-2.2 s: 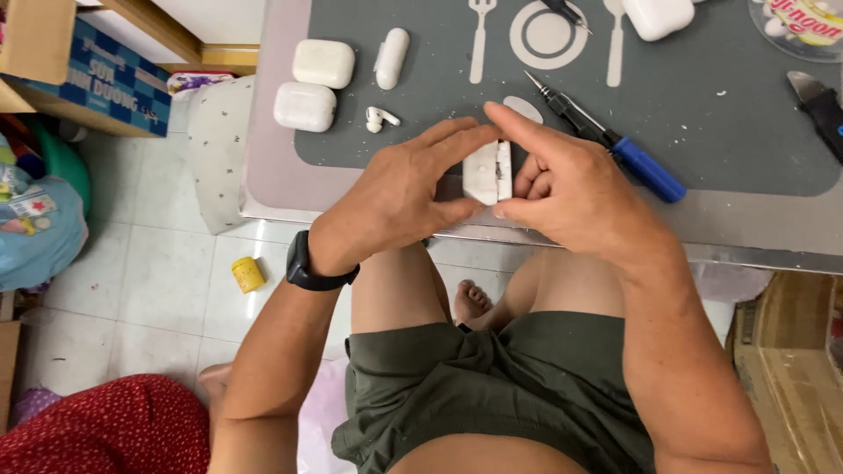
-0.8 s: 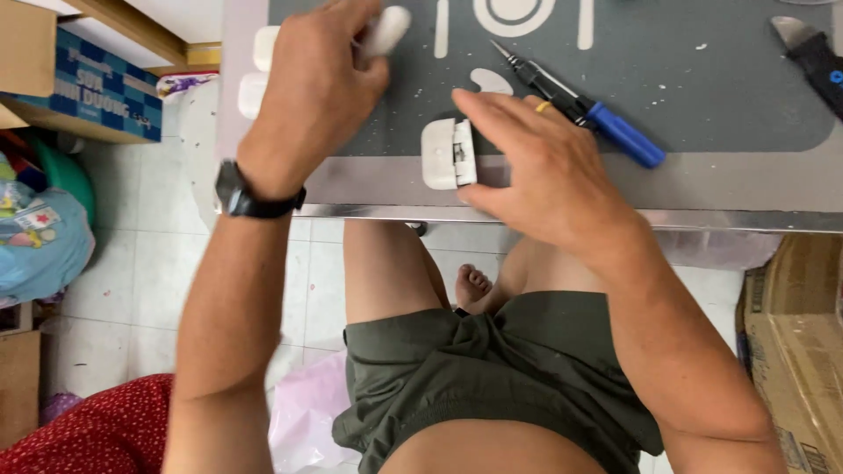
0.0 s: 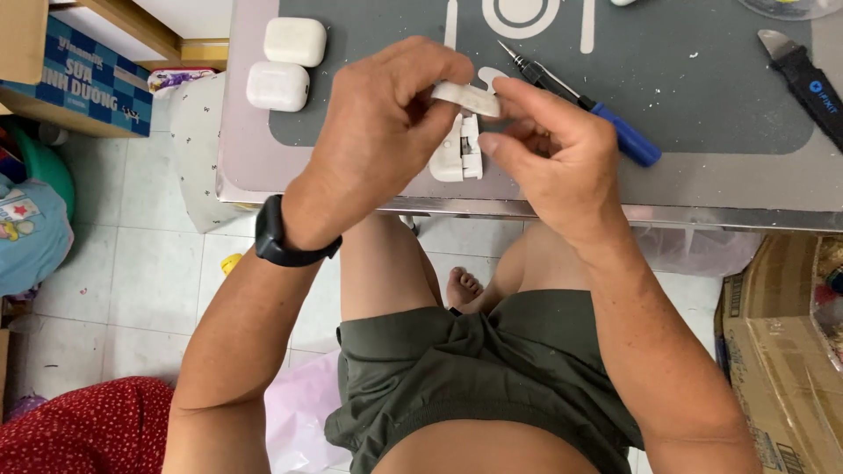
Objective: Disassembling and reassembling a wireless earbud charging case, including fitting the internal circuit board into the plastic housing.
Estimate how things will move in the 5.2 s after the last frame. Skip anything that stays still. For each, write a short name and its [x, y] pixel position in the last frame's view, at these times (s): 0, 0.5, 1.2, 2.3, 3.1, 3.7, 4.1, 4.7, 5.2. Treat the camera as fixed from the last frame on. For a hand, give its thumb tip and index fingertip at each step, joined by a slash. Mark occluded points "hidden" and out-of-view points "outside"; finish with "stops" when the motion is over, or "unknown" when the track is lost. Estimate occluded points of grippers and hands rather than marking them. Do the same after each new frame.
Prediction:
white earbud charging case body: [456, 150] [456, 150] [456, 150] [456, 150] [442, 140] [443, 162] [487, 157] [494, 151] [492, 148]
white charging case lid: [466, 97] [502, 95] [526, 115] [513, 148] [387, 134] [394, 125] stops
left hand: [433, 105]/[467, 98] [470, 104]/[505, 86] [526, 165]/[521, 54] [468, 167]/[460, 140] [345, 150]/[394, 120] [442, 195]/[446, 118] [458, 164]/[450, 122] [470, 141]/[467, 89] [459, 139]/[455, 84]
right hand: [485, 145]/[496, 83] [522, 106]/[519, 77] [529, 123]/[517, 86] [497, 177]/[534, 121] [457, 165]/[476, 153] [470, 193]/[437, 103] [499, 188]/[476, 95] [498, 186]/[480, 99] [494, 184]/[482, 114]

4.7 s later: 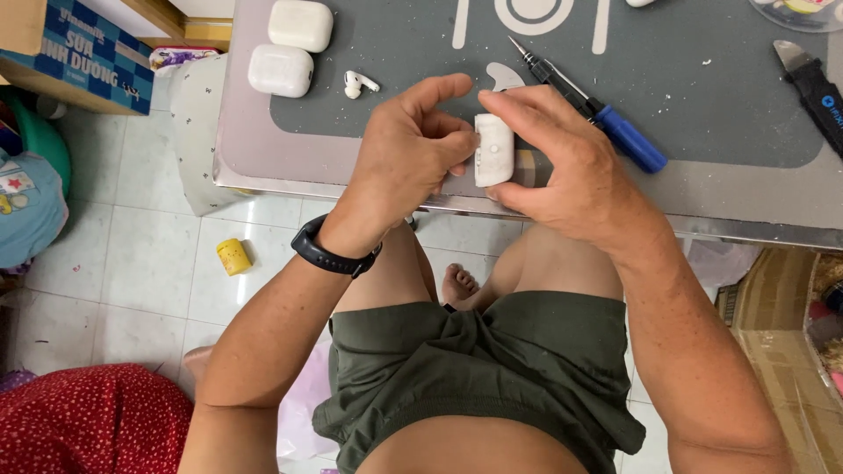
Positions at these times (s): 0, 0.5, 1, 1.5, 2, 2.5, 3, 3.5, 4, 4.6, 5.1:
white earbud charging case body: [494, 150] [494, 145] [486, 150] [498, 146] [509, 147] [509, 143] [533, 140] [538, 136] [542, 136] [546, 130] [524, 126]
white charging case lid: [392, 118] [392, 118] [392, 118] [408, 126] [420, 130] [421, 130] [440, 126] [470, 138] [468, 140] [464, 142] [457, 144]
left hand: [470, 138]/[470, 83] [460, 135]/[458, 78] [383, 161]/[391, 99] [391, 159]/[425, 83] [402, 156]/[433, 90] [397, 143]/[434, 110] [422, 159]/[454, 85] [452, 172]/[481, 110] [455, 176]/[477, 112] [450, 183]/[472, 110] [451, 190]/[466, 109]
right hand: [497, 185]/[483, 95] [494, 183]/[485, 110] [489, 185]/[487, 120] [489, 185]/[487, 122] [493, 183]/[486, 123] [490, 183]/[486, 122] [496, 179]/[487, 126] [494, 176]/[484, 126] [493, 171]/[480, 142] [493, 161]/[482, 145] [493, 180]/[482, 113]

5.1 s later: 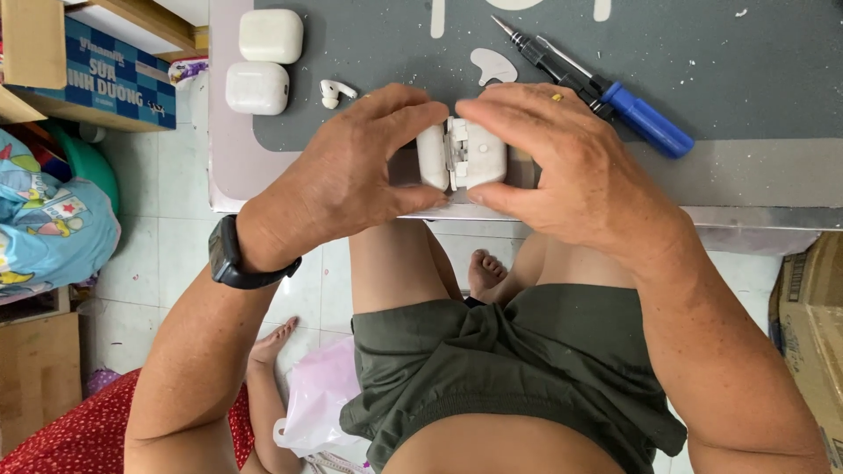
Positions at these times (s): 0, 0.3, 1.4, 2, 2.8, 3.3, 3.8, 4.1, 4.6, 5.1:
white charging case lid: [433, 155] [436, 152] [440, 151] [443, 157] [436, 155] [433, 155] [439, 156] [446, 153] [454, 155] [457, 156]
left hand: [440, 199]/[447, 109] [433, 196]/[449, 114] [437, 191]/[450, 136] [440, 193]/[453, 129] [443, 192]/[442, 117] [440, 189]/[441, 113] [446, 198]/[440, 105] [452, 186]/[460, 105] [462, 195]/[463, 111] [470, 191]/[464, 110]
right hand: [485, 185]/[463, 113] [481, 177]/[463, 144] [480, 179]/[469, 150] [482, 163]/[466, 154] [478, 169]/[465, 153] [483, 187]/[468, 105] [482, 183]/[469, 107] [484, 186]/[468, 103] [484, 188]/[473, 98] [484, 187]/[477, 92]

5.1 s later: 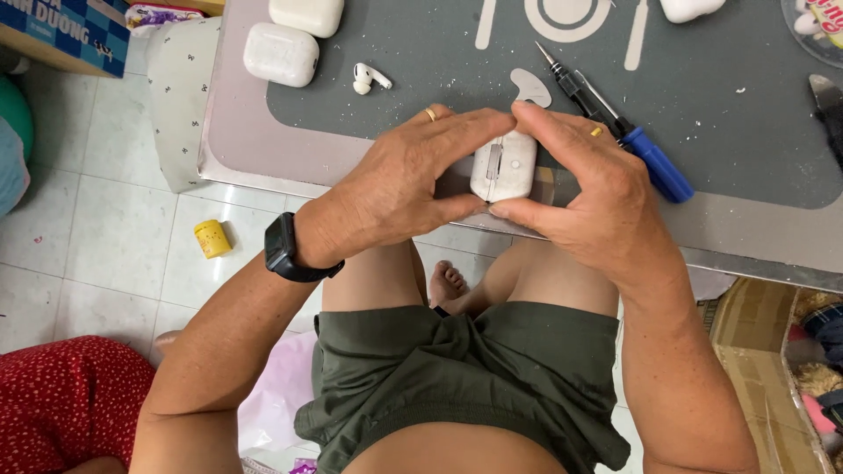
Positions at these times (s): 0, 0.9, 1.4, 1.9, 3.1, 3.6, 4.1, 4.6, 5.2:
white earbud charging case body: [516, 167] [517, 165] [483, 178] [478, 181] [495, 161] [501, 141] [491, 147] [496, 155] [512, 160]
white charging case lid: [486, 166] [498, 153] [487, 150] [481, 154] [522, 155] [523, 120] [508, 123] [512, 133] [516, 135]
black precision screwdriver: [576, 91] [576, 91] [591, 102] stops
left hand: [486, 202]/[508, 123] [497, 194]/[491, 158] [471, 191]/[485, 131] [472, 192]/[482, 141] [517, 190]/[516, 109] [503, 169]/[486, 88] [494, 161]/[489, 106] [500, 172]/[493, 107] [497, 176]/[492, 107]
right hand: [502, 200]/[524, 109] [495, 199]/[520, 117] [485, 166]/[519, 145] [477, 186]/[511, 144] [524, 170]/[536, 70] [538, 145]/[547, 98] [538, 145]/[537, 113] [531, 159]/[538, 124] [531, 170]/[584, 69]

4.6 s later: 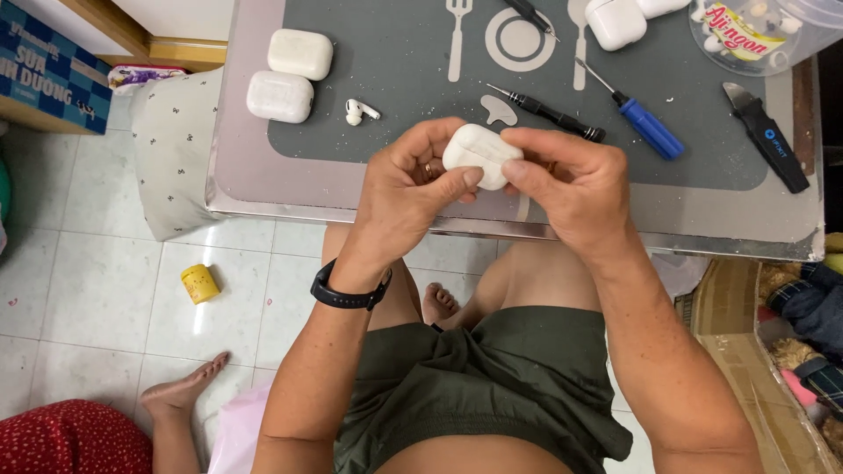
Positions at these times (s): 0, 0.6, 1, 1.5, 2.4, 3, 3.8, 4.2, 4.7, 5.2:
white earbud charging case body: [478, 162] [493, 164] [481, 179] [481, 183] [491, 176] [490, 179] [501, 176] [492, 182] [498, 189] [500, 190]
white charging case lid: [490, 142] [493, 143] [485, 142] [480, 164] [490, 157] [490, 143] [491, 137] [483, 145] [496, 152] [500, 152]
left hand: [484, 175]/[472, 122] [482, 178]/[471, 121] [461, 140]/[467, 131] [459, 176]/[471, 150] [476, 187]/[479, 144] [453, 164]/[469, 142] [478, 200]/[493, 161] [483, 198]/[489, 164] [488, 206]/[489, 169] [493, 206]/[493, 172]
right hand: [508, 163]/[511, 133] [510, 172]/[542, 87] [497, 194]/[529, 107] [482, 188]/[496, 137] [498, 192]/[528, 118] [503, 196]/[532, 118] [520, 181]/[524, 141] [520, 177]/[523, 151] [509, 178]/[531, 170] [507, 185]/[531, 170]

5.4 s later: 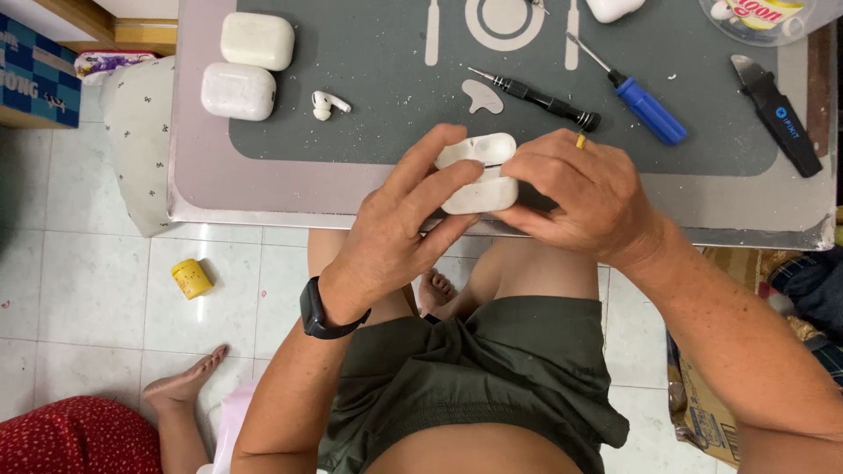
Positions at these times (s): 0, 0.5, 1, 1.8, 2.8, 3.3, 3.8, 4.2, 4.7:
white earbud charging case body: [482, 194] [486, 197] [480, 192] [475, 180] [473, 180] [482, 141] [506, 145] stops
white charging case lid: [478, 150] [484, 158] [475, 154] [468, 149] [450, 161] [444, 165] [477, 183] stops
left hand: [474, 204]/[478, 170] [473, 208]/[485, 176] [469, 200]/[476, 184] [467, 200]/[454, 154] [445, 179]/[440, 152] [461, 164]/[452, 136] [496, 173]/[493, 138] [502, 176]/[495, 140] [503, 172]/[500, 140]
right hand: [484, 185]/[511, 167] [488, 188]/[518, 185] [487, 193]/[529, 170] [505, 183]/[491, 159] [486, 192]/[482, 146] [483, 162]/[492, 108] [524, 156]/[504, 129] [527, 156]/[506, 135] [528, 161]/[516, 124]

